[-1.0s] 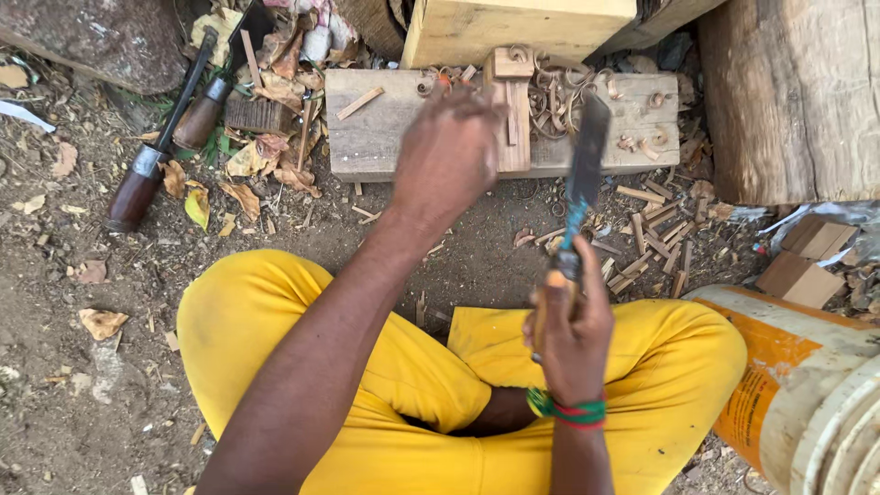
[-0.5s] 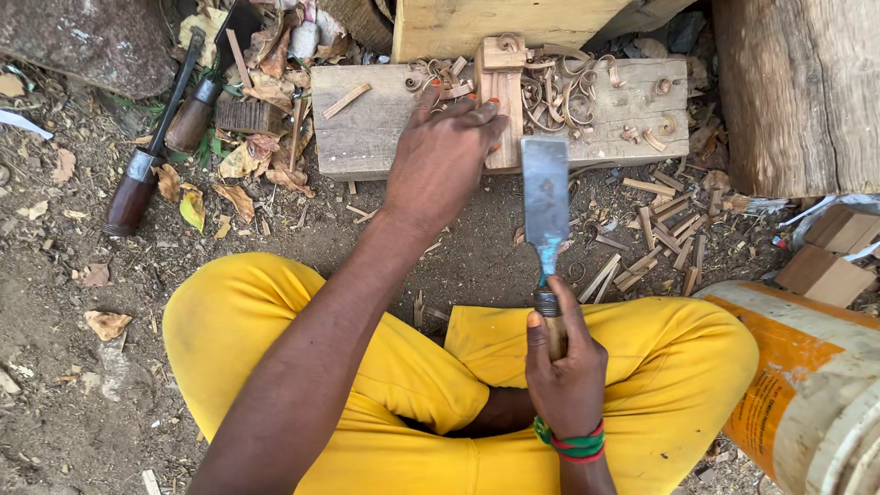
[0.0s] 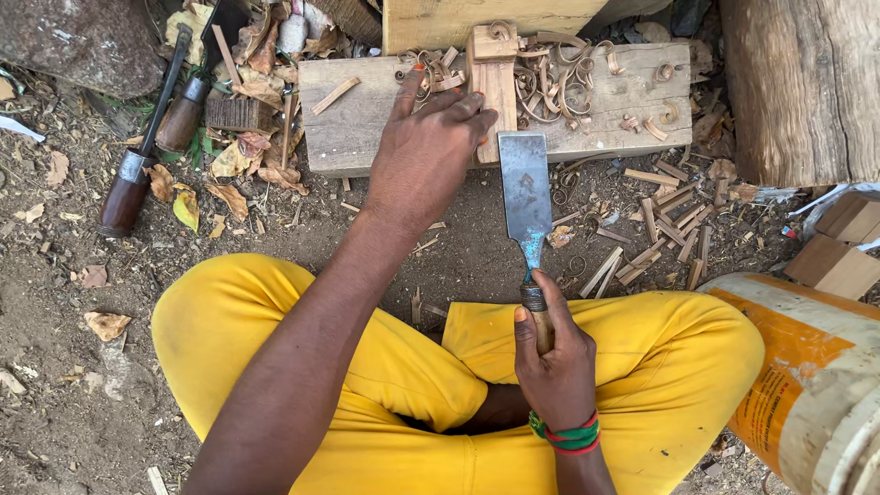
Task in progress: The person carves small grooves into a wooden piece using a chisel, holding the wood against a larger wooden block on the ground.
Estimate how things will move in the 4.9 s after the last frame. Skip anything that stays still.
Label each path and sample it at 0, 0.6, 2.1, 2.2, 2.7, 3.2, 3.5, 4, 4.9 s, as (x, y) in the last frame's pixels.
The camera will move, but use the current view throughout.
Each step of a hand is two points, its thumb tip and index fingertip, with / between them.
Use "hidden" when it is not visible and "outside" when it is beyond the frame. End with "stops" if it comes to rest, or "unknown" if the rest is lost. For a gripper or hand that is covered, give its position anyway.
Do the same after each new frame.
wide flat chisel with wooden handle: (531, 246) (532, 243) (519, 246) (516, 244) (510, 231) (505, 184) (523, 194) (519, 252) (500, 195)
thin wooden strip: (472, 80) (468, 79) (488, 87) (490, 85) (493, 87) (493, 87) (493, 87) (493, 86) hidden
left hand: (455, 143)/(487, 121) (482, 139)/(484, 133) (468, 147)/(488, 114) (466, 143)/(489, 112) (476, 156)/(497, 131) (490, 155)/(491, 129) (466, 127)/(486, 101) (462, 134)/(493, 110) (487, 191)/(488, 145)
right hand: (518, 310)/(534, 274) (519, 307)/(534, 269) (510, 313)/(530, 273) (509, 314)/(529, 273) (498, 301)/(518, 250) (488, 252)/(504, 202) (503, 256)/(525, 212) (509, 319)/(527, 278) (485, 265)/(503, 216)

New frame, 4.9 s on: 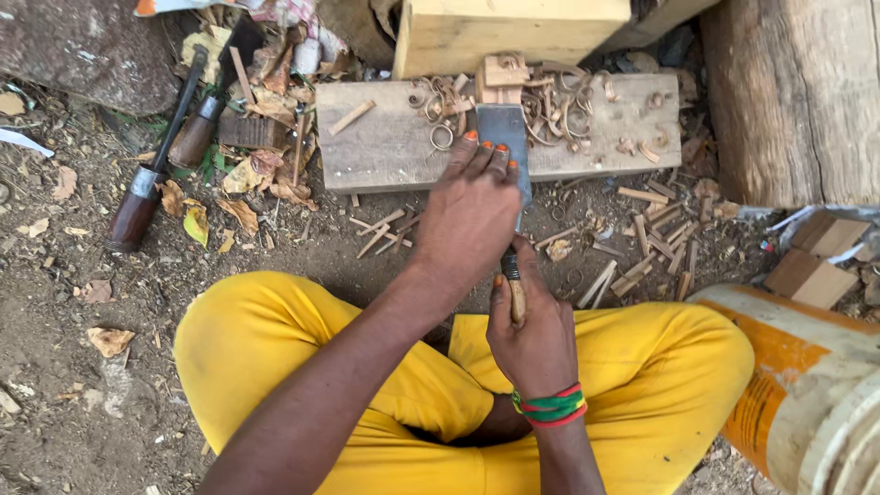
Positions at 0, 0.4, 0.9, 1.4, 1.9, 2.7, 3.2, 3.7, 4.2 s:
wide flat chisel with wooden handle: (513, 213) (510, 186) (555, 244) (548, 237) (548, 242) (539, 243) (536, 242) (532, 234) (531, 230)
thin wooden strip: hidden hidden (501, 117) (536, 122) hidden hidden hidden hidden hidden
left hand: (500, 209)/(501, 165) (493, 181)/(506, 141) (481, 123)/(483, 114) (513, 136)/(528, 115) (422, 199)/(421, 202) (468, 156)/(452, 150) (485, 169)/(471, 154) (497, 158)/(481, 147) (497, 150)/(483, 144)
right hand: (501, 280)/(517, 233) (493, 258)/(511, 207) (543, 300)/(555, 263) (533, 297)/(548, 258) (533, 296)/(550, 256) (520, 297)/(539, 258) (514, 297)/(535, 256) (509, 293)/(530, 252) (507, 289)/(528, 247)

